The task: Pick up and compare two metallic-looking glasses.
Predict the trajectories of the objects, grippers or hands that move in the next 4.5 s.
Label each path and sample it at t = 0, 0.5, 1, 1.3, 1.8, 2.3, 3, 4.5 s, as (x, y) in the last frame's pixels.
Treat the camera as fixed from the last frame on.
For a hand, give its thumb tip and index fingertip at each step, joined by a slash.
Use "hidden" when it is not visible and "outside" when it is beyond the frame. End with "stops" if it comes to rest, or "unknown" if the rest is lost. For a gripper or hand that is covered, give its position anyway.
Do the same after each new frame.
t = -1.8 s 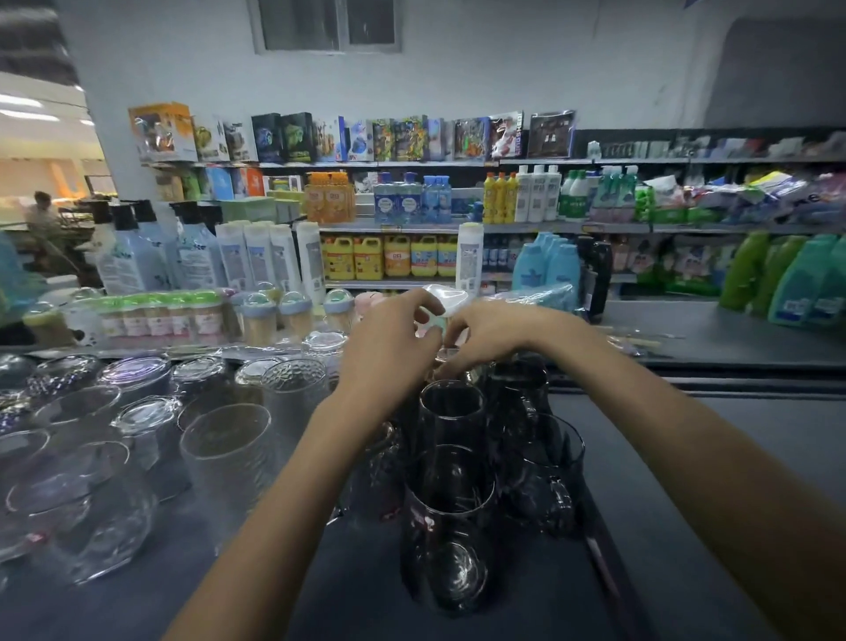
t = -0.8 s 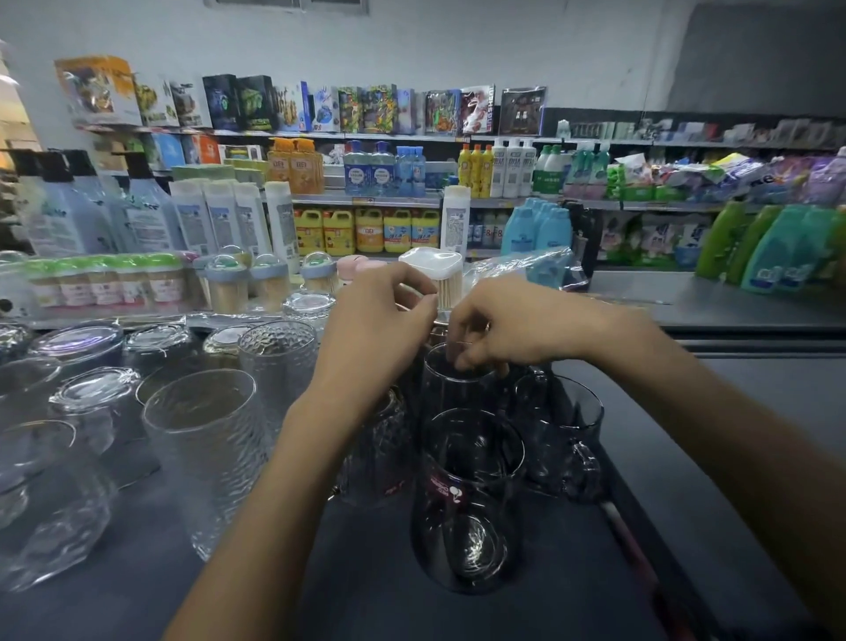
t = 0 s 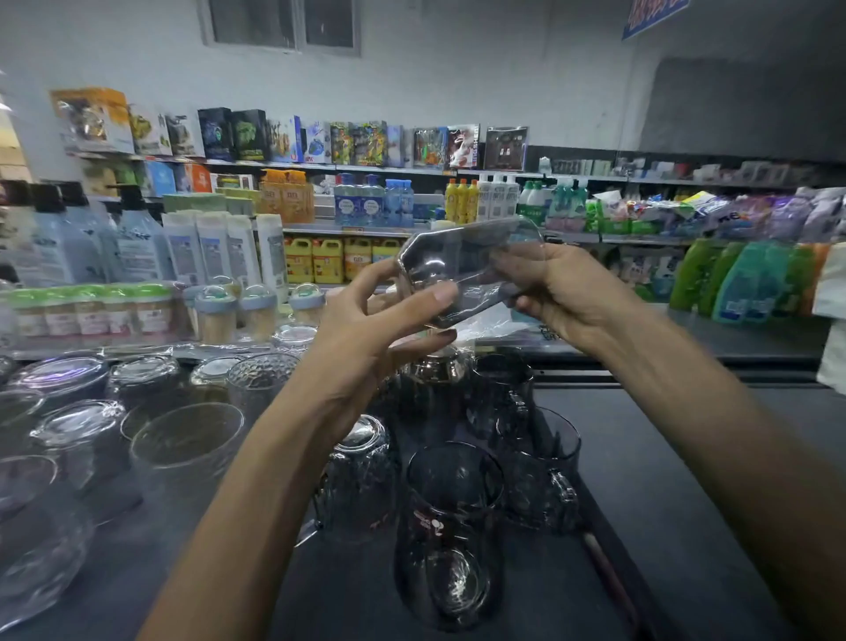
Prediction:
smoky metallic glass: (469, 271) (438, 250) (440, 307) (451, 355) (445, 412) stops
left hand: (453, 295)/(428, 276) (437, 283)/(377, 238) (459, 303)/(416, 244) (467, 317)/(438, 284) (461, 403)/(429, 369) (462, 420)/(434, 377) (455, 425)/(431, 377) (471, 479)/(451, 407)
right hand: (492, 265)/(487, 261) (505, 259)/(478, 209) (428, 332)/(428, 237) (447, 353)/(445, 302) (447, 439)/(438, 376) (471, 439)/(441, 373) (476, 418)/(448, 372) (488, 458)/(465, 396)

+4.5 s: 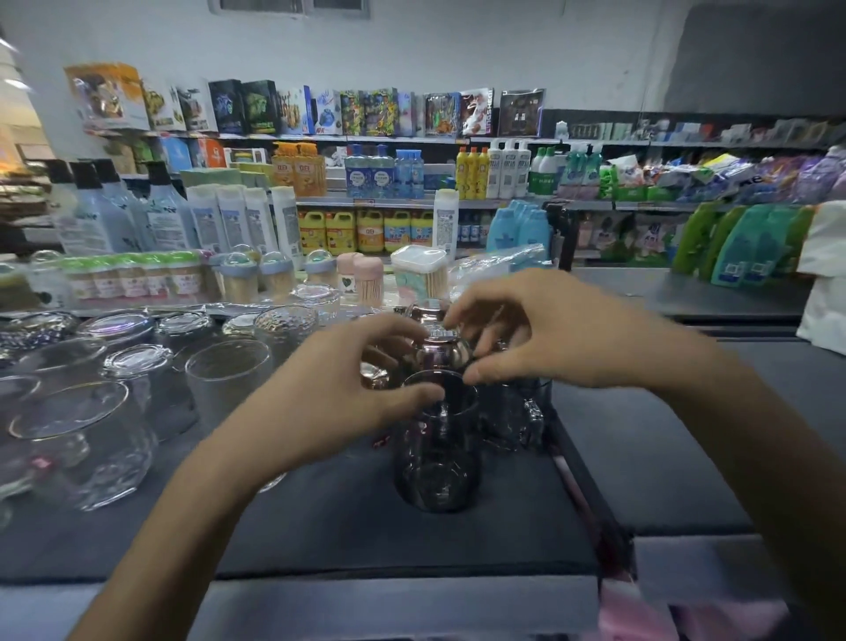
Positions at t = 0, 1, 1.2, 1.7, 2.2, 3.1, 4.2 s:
smoky metallic glass: (438, 443) (431, 419) (438, 437) (435, 444) (439, 445) (443, 426) (427, 417)
left hand: (448, 393)/(436, 342) (388, 443)/(387, 396) (386, 485)/(391, 424) (449, 518)/(421, 408) (451, 508)/(419, 417) (475, 449)/(411, 370) (362, 477)/(332, 417)
right hand: (463, 380)/(446, 333) (443, 499)/(485, 396) (458, 513)/(493, 384) (425, 495)/(445, 377) (435, 478)/(452, 374) (507, 439)/(520, 379) (440, 438)/(437, 386)

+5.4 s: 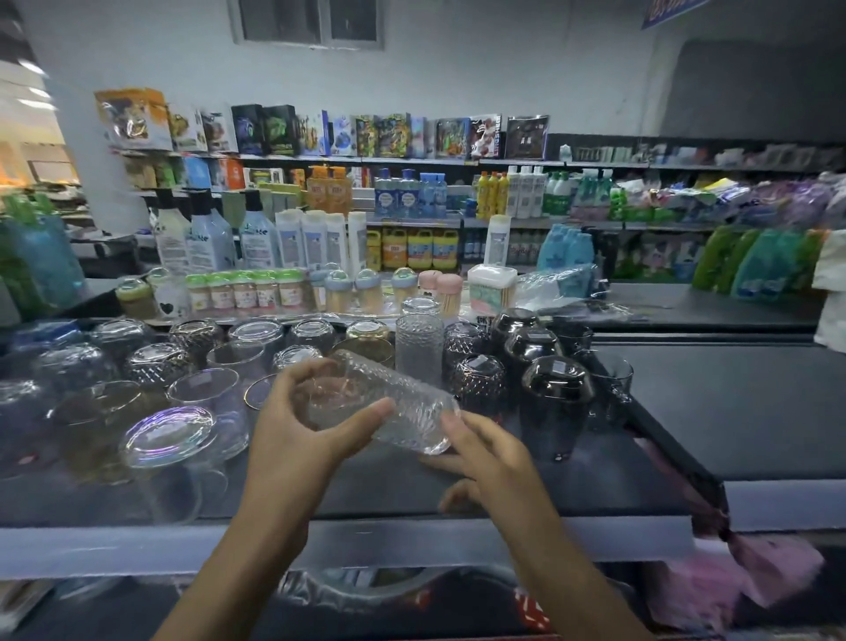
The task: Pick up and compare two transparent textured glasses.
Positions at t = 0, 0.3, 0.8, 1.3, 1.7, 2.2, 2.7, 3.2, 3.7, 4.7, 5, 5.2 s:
tall clear textured glass: (390, 403) (418, 401) (507, 419) (490, 432) (484, 428) (501, 429) (498, 434) (497, 435) (497, 438) (515, 433) stops
tall clear textured glass: (420, 350) (420, 350) (420, 350) (423, 365) (418, 375) (379, 403) (383, 407) (389, 409) (386, 401) (367, 401) (367, 415) (362, 410)
left hand: (399, 408)/(338, 360) (410, 422)/(360, 386) (440, 373)/(406, 339) (444, 356)/(418, 307) (450, 367)/(405, 302) (411, 403)/(355, 358) (425, 395)/(370, 333) (424, 397)/(384, 339) (424, 451)/(377, 416) (400, 464)/(361, 414) (403, 478)/(364, 411) (385, 491)/(339, 396)
right hand: (442, 417)/(443, 409) (459, 388)/(423, 400) (502, 413)/(517, 390) (482, 434)/(500, 401) (477, 425)/(495, 399) (499, 425)/(511, 397) (500, 429)/(508, 403) (497, 434)/(510, 408) (498, 434)/(513, 411) (515, 442)/(542, 406) (444, 406)/(383, 380) (412, 401)/(366, 384)

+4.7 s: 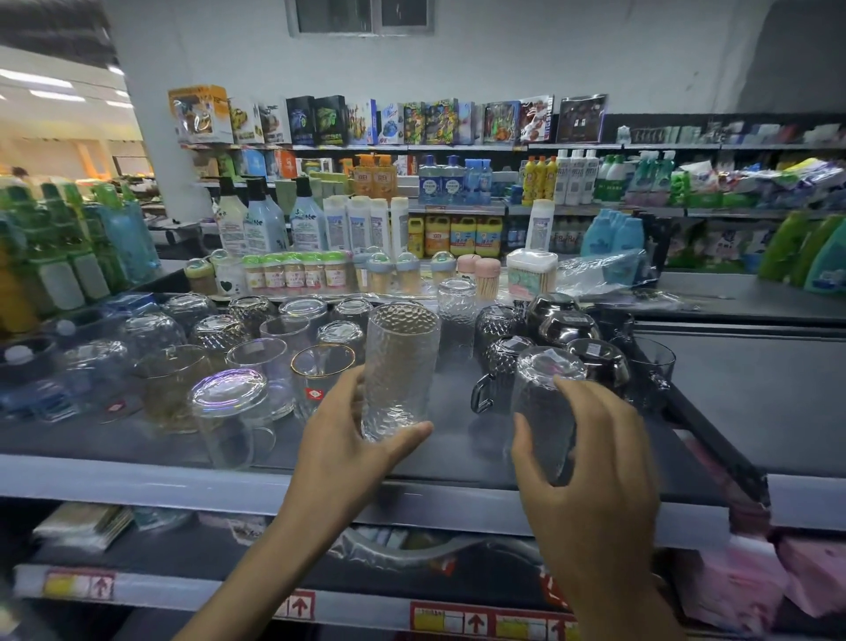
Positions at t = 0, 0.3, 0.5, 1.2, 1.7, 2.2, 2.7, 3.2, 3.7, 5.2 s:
tall clear textured glass: (545, 414) (544, 420) (544, 420) (544, 420) (544, 420) (544, 420) (544, 420) (544, 420) (544, 420) (527, 410)
tall clear textured glass: (399, 373) (395, 383) (389, 377) (431, 299) (456, 296) (459, 326) (458, 339) (455, 339) (453, 340) (460, 304)
left hand: (428, 432)/(392, 383) (428, 441)/(395, 379) (410, 448)/(372, 363) (448, 298)/(419, 228) (475, 267)/(442, 236) (476, 307)/(449, 279) (471, 319)/(449, 289) (462, 317)/(448, 287) (460, 317)/(450, 286) (533, 441)/(508, 380)
right hand: (538, 415)/(567, 383) (468, 375)/(411, 347) (438, 370)/(396, 350) (416, 316)/(437, 280) (453, 297)/(463, 239) (461, 323)/(470, 283) (458, 338)/(474, 300) (463, 328)/(466, 293) (461, 327)/(463, 295) (512, 408)/(538, 346)

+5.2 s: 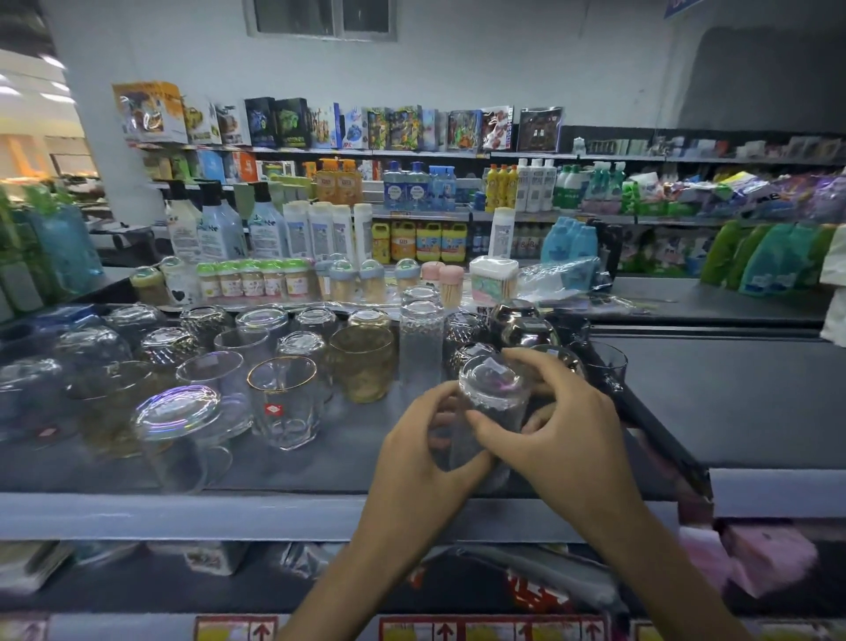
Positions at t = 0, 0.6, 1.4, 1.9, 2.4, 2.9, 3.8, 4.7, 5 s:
tall clear textured glass: (489, 416) (392, 366) (411, 373) (414, 373) (418, 373) (418, 372) (421, 371) (422, 370) (418, 383)
dark textured glass mug: (469, 361) (469, 361) (476, 376) (473, 376) (471, 376) (471, 377) (474, 376) hidden hidden
left hand: (494, 448)/(469, 389) (415, 366)/(362, 322) (433, 368)/(382, 331) (435, 367)/(386, 332) (441, 368)/(392, 335) (436, 384)/(403, 353) (435, 393)/(405, 357) (432, 387)/(403, 354) (429, 387)/(403, 357)
right hand: (473, 417)/(497, 355) (464, 396)/(469, 370) (447, 424)/(445, 406) (475, 415)/(465, 412) (478, 412)/(465, 405) (489, 418)/(473, 404) (491, 427)/(482, 406) (424, 351)/(428, 323) (424, 349)/(427, 324)

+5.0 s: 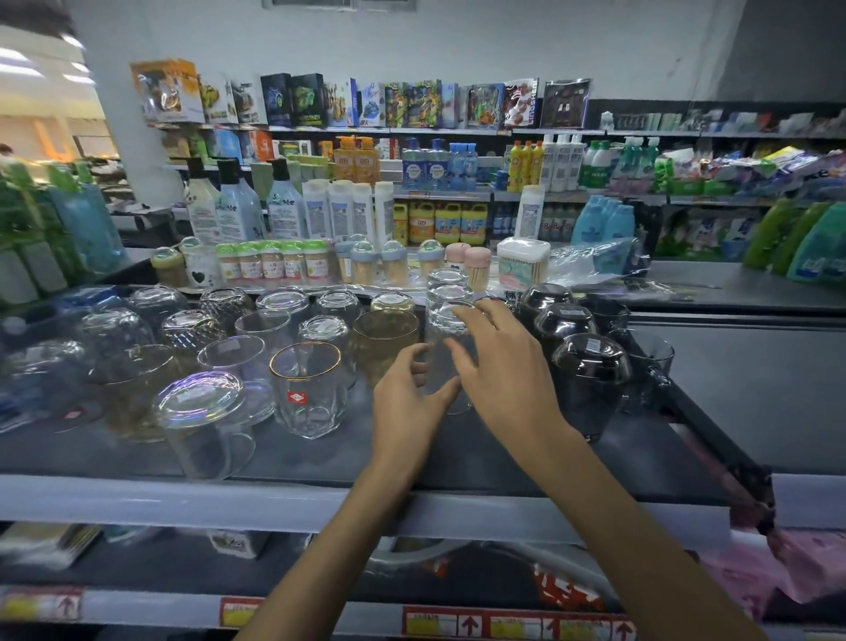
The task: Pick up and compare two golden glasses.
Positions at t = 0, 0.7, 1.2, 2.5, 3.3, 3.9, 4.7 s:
golden amber glass: (385, 345) (382, 358) (370, 345) (359, 305) (375, 351) (378, 362) (381, 365)
left hand: (460, 376)/(431, 344) (364, 358)/(362, 335) (327, 379)/(332, 358) (369, 309)/(372, 245) (395, 354)/(407, 307) (397, 362)/(402, 316) (393, 354)/(383, 321)
right hand: (455, 336)/(458, 309) (390, 337)/(392, 330) (384, 344)/(388, 331) (405, 360)/(402, 321) (377, 413)/(389, 368) (379, 412)/(385, 372) (382, 408)/(399, 363)

